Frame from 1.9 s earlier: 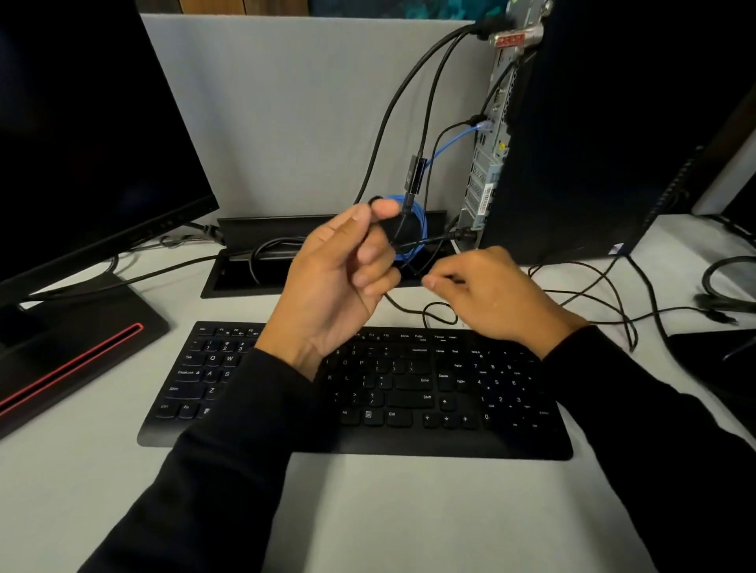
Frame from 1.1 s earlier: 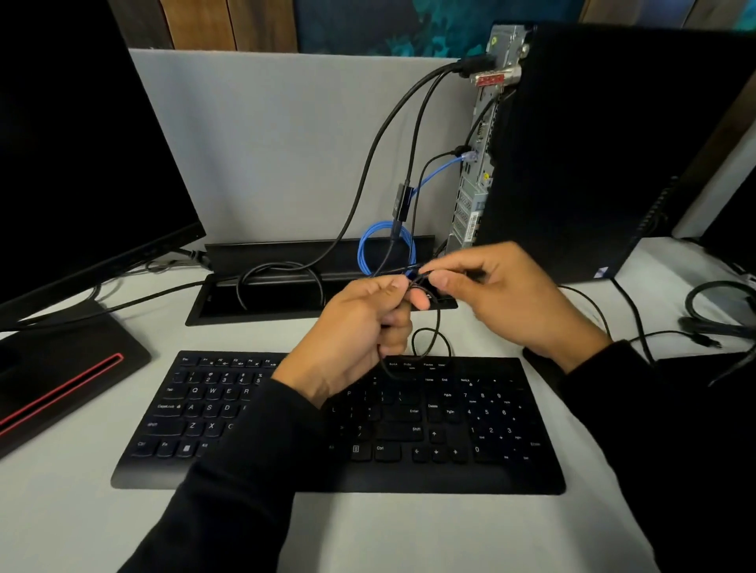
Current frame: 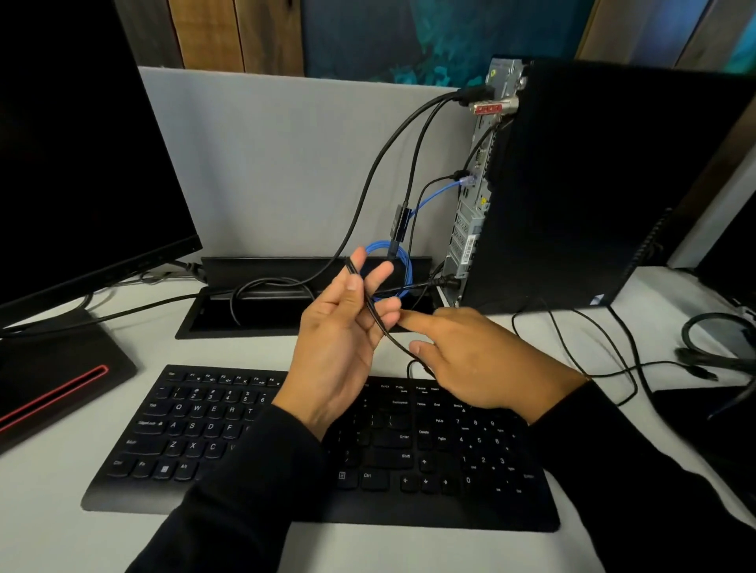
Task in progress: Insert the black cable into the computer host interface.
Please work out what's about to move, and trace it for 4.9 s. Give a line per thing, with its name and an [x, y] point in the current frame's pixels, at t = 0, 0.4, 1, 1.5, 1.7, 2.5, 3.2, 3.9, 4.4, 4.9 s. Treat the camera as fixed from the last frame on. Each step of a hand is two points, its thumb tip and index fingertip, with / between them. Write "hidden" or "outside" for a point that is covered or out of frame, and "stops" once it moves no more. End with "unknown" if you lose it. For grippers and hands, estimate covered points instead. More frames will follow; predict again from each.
black USB cable: [373, 310] [371, 317] [407, 319] [397, 319] [413, 340] [409, 330] [399, 318] [428, 338] [361, 319] [413, 339]
left hand: [355, 279]/[367, 251] [362, 288]/[368, 260] [396, 317]/[432, 301] [392, 318]/[413, 296] [401, 341]/[440, 336] [397, 336]/[435, 319] [385, 296]/[396, 270] [407, 313]/[454, 328] [344, 294]/[366, 281] [404, 329]/[417, 356]
right hand: [406, 340]/[379, 317] [404, 370]/[376, 356] [433, 307]/[411, 304] [401, 346]/[413, 351] [419, 317]/[447, 313] [416, 312]/[423, 322] [421, 360]/[428, 379] [434, 293]/[442, 294] [439, 357]/[420, 353] [412, 345]/[435, 337]

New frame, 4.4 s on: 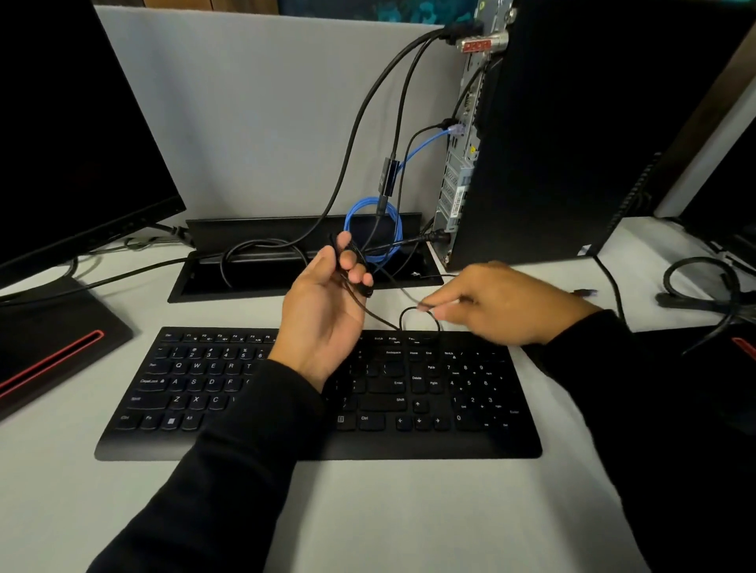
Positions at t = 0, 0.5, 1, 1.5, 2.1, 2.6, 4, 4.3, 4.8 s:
black USB cable: [352, 274] [404, 291] [352, 280] [383, 288] [401, 285] [391, 310] [376, 280] [398, 285] [354, 268]
left hand: [334, 250]/[356, 236] [395, 281]/[408, 308] [325, 253]/[347, 268] [361, 265]/[384, 277] [373, 255]/[395, 270] [374, 264]/[381, 291] [356, 270]/[374, 248] [384, 271]/[409, 258] [321, 258]/[332, 235]
right hand: [429, 308]/[411, 305] [403, 295]/[425, 287] [454, 291]/[461, 305] [399, 277]/[392, 269] [390, 283]/[389, 269] [503, 222]/[493, 241] [401, 257]/[407, 253] [412, 265]/[411, 259] [424, 309]/[443, 331]

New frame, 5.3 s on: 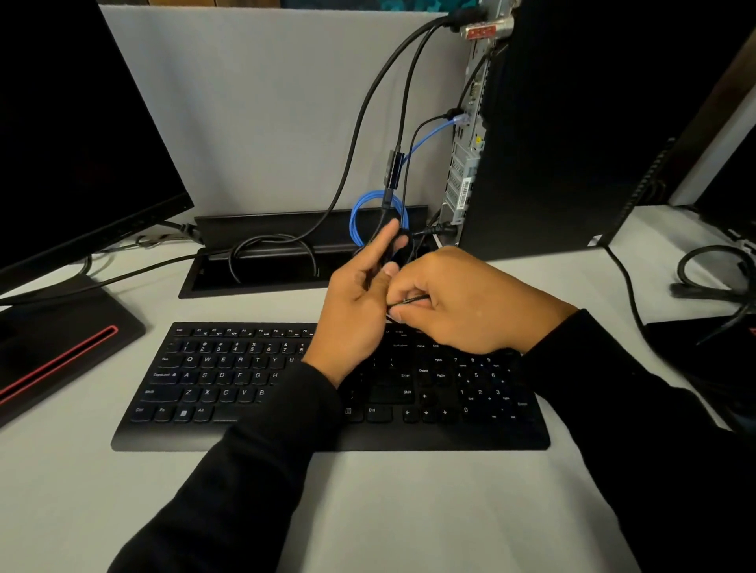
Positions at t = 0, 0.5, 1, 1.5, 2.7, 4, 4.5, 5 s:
black USB cable: [398, 266] [394, 273] [399, 288] [387, 290] [390, 287] [419, 156] [388, 151] [403, 212]
left hand: [386, 268]/[388, 220] [376, 259]/[385, 232] [393, 296]/[410, 259] [389, 295]/[380, 249] [379, 288]/[395, 265] [383, 114]/[401, 109] [354, 114]/[374, 101] [401, 167]/[414, 184]
right hand: [392, 309]/[402, 322] [418, 260]/[412, 260] [406, 272]/[401, 255] [373, 329]/[351, 264] [401, 290]/[394, 256] [428, 228]/[430, 223] [414, 262]/[423, 288] [447, 230]/[444, 239]

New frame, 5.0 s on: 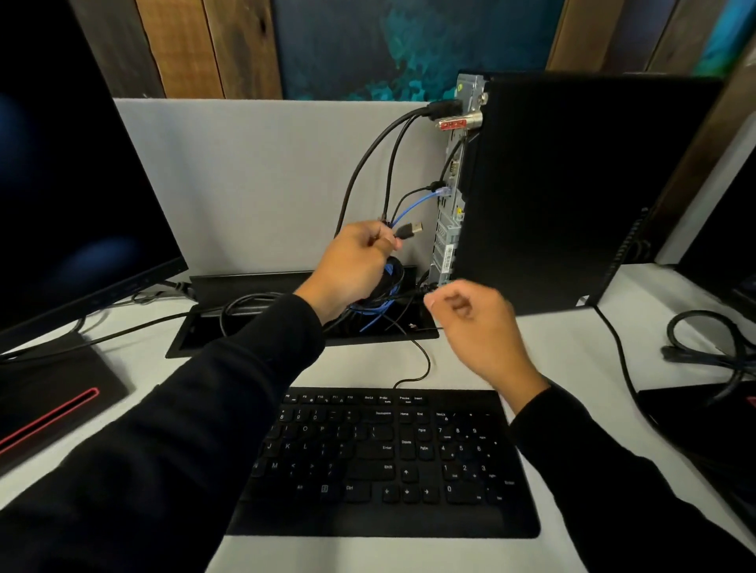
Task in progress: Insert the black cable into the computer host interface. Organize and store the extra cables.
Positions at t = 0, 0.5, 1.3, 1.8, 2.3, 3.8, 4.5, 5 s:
black USB cable: [387, 278] [403, 327] [410, 249] [414, 275] [404, 277] [416, 285] [408, 238] [408, 256]
left hand: [386, 236]/[398, 251] [421, 236]/[425, 259] [424, 202]/[430, 201] [415, 182]/[420, 178] [422, 188]/[429, 192] [426, 243]/[423, 211] [411, 234]/[420, 225] [402, 253]/[405, 236]
right hand: [430, 296]/[427, 304] [483, 127]/[506, 81] [485, 109]/[511, 65] [483, 113]/[512, 65] [481, 116]/[511, 66] [407, 304]/[416, 261] [417, 246]/[412, 213] [405, 267]/[399, 277]

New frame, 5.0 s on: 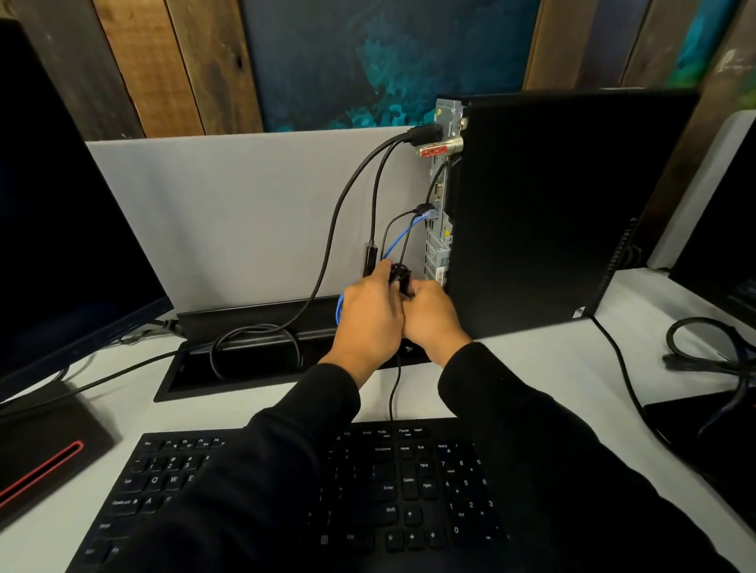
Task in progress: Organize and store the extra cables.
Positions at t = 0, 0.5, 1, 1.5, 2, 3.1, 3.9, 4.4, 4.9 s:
left hand: [392, 278]/[395, 261] [393, 311]/[399, 306] [378, 334]/[397, 298] [370, 316]/[357, 319] [388, 297]/[353, 288] [382, 260]/[397, 274] [375, 283]/[396, 290] [386, 285]/[399, 260] [399, 283]/[400, 280]
right hand: [397, 291]/[392, 301] [406, 308]/[400, 317] [407, 286]/[409, 269] [412, 293]/[413, 272] [415, 294]/[419, 272] [434, 299]/[423, 280] [389, 330]/[390, 304] [404, 301]/[405, 295] [427, 285]/[415, 284]

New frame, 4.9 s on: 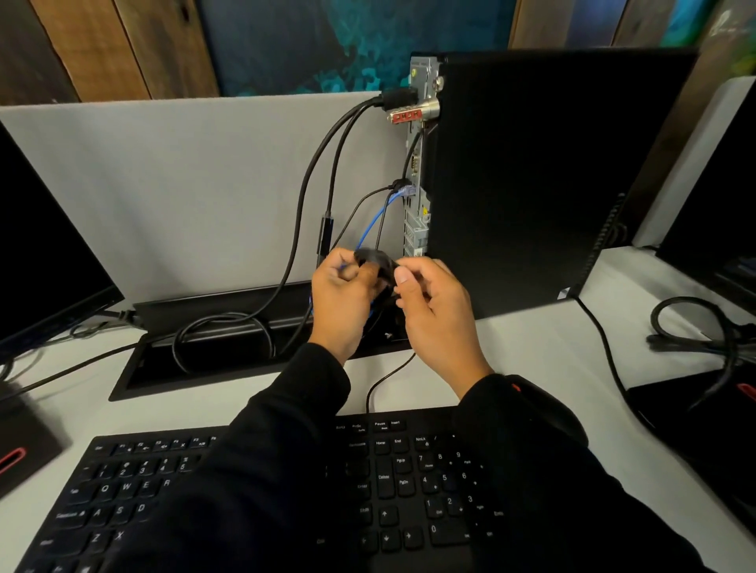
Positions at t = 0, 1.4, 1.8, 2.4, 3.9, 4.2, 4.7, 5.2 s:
black USB cable: [376, 274] [359, 291] [369, 294] [385, 292] [375, 284] [379, 297] [354, 295] [367, 301]
left hand: [374, 266]/[375, 263] [343, 300]/[350, 273] [360, 294]/[370, 303] [371, 278]/[377, 245] [361, 291]/[365, 267] [380, 310]/[375, 320] [355, 318]/[366, 318] [358, 302]/[360, 301]
right hand: [402, 268]/[391, 267] [402, 314]/[412, 292] [391, 342]/[409, 342] [381, 313]/[387, 326] [420, 317]/[405, 300] [406, 325]/[395, 317] [376, 293]/[380, 258] [386, 304]/[380, 264]

